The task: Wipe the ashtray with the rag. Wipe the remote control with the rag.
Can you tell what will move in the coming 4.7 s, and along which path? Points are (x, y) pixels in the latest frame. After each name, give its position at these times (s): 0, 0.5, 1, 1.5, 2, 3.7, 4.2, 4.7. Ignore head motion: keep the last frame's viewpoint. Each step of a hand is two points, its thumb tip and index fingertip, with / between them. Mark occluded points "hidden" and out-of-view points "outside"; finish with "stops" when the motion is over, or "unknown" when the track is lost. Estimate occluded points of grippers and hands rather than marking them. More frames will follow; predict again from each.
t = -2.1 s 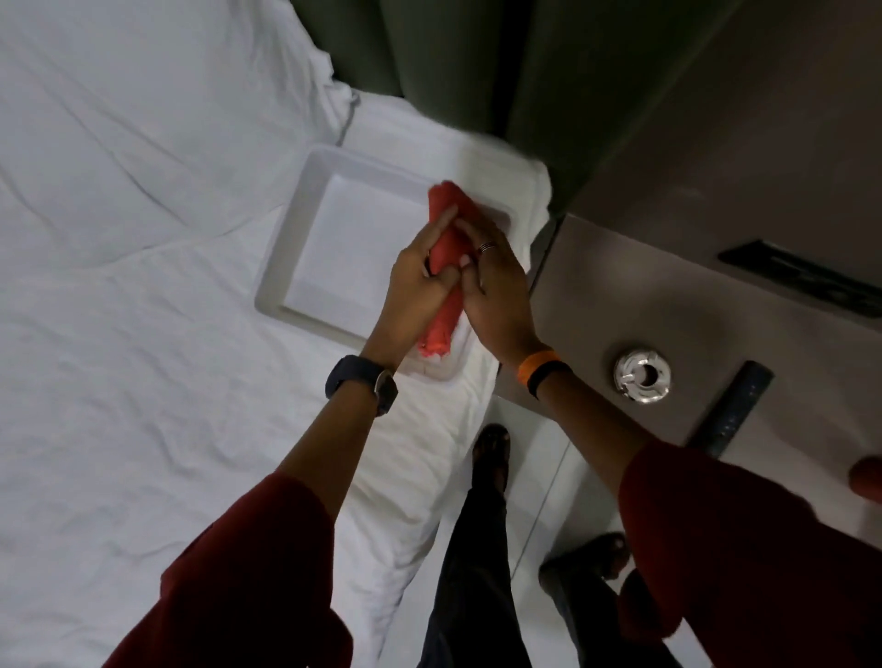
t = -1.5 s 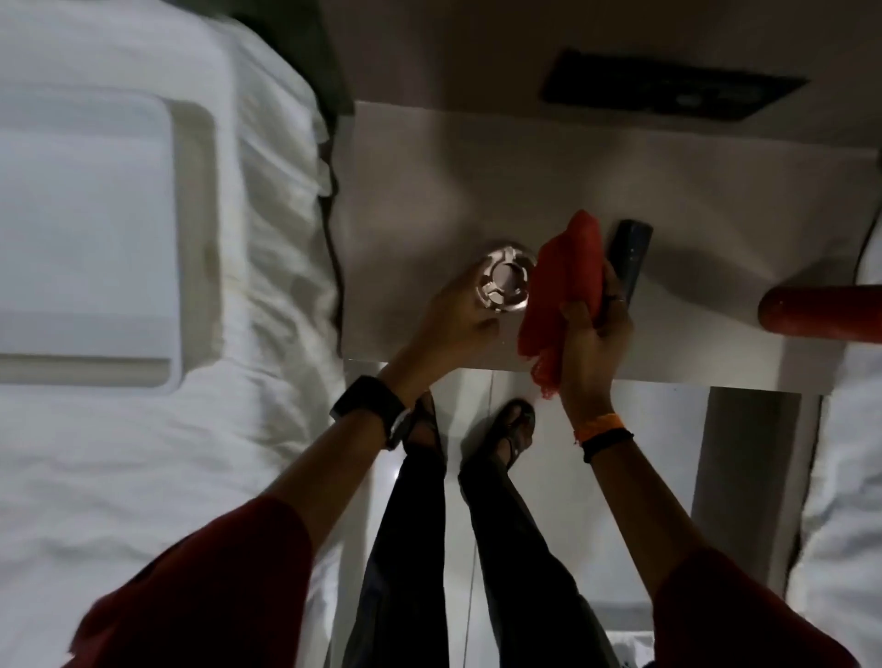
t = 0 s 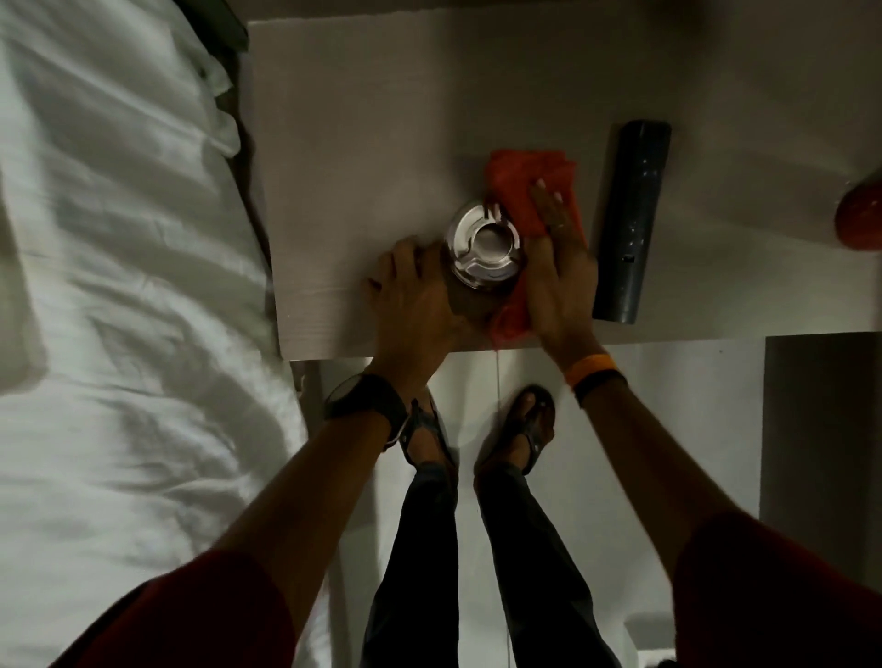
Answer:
red rag: (531, 227) (527, 274) (526, 267) (553, 270) (490, 314) (716, 185) (693, 178) (669, 171)
round metal ashtray: (485, 247) (492, 239) (485, 222) (462, 203) (460, 163) (472, 193) stops
black remote control: (631, 220) (631, 220) (631, 220) (631, 220) (631, 220) (719, 264) (669, 235) (650, 254)
left hand: (496, 308)/(432, 240) (487, 280)/(471, 203) (485, 264)/(454, 186) (481, 249)/(428, 168) (483, 223)/(429, 127) (740, 196)/(740, 233) (666, 208)/(676, 206) (629, 240)/(636, 216)
right hand: (535, 228)/(539, 189) (494, 320)/(508, 270) (494, 296)/(510, 246) (560, 273)/(574, 235) (476, 365)/(437, 334) (724, 160)/(750, 125) unknown

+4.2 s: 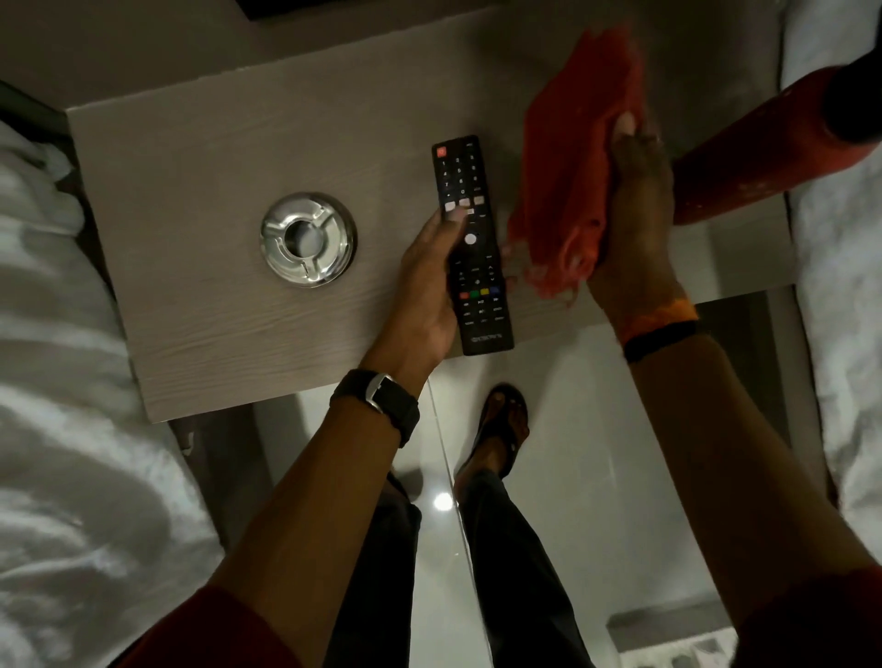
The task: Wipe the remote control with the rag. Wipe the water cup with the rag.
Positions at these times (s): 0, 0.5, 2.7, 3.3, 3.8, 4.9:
red rag: (492, 185) (472, 182) (772, 59) (748, 127) (798, 25) (827, 65)
black remote control: (471, 244) (470, 263) (463, 234) stops
red water bottle with black cap: (779, 145) (779, 145) (641, 72) (628, 107) (657, 116) (690, 64)
left hand: (458, 219)/(479, 215) (445, 254)/(455, 228) outside outside (843, 8)/outside outside

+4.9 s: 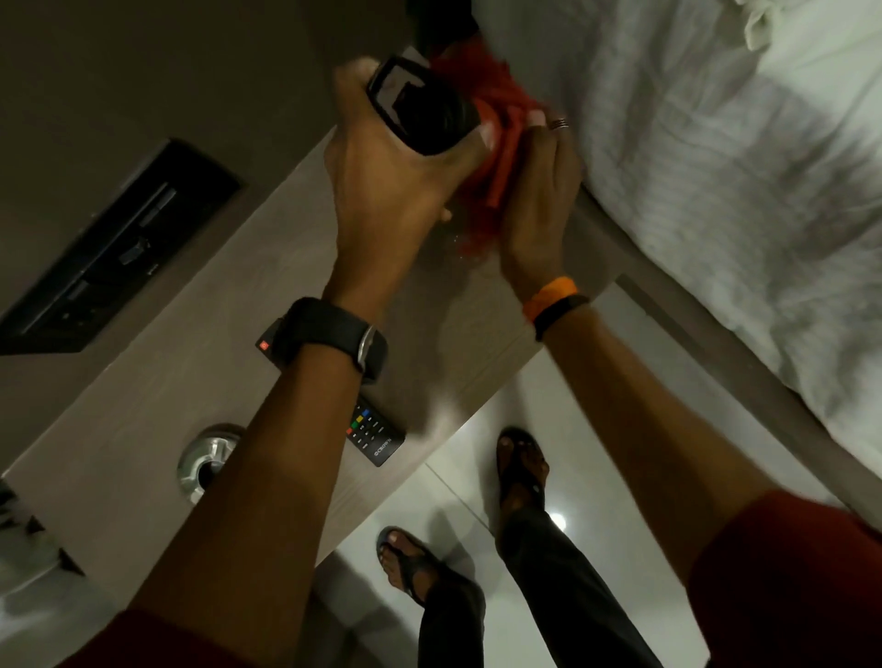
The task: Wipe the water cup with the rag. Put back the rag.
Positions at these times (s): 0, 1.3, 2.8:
red rag: (493, 138) (530, 332) outside
red water bottle with black cap: (448, 127) (411, 201) hidden
left hand: (484, 126)/(389, 75) (454, 177)/(356, 127) outside
right hand: (524, 137)/(503, 139) (540, 370)/(511, 353) outside

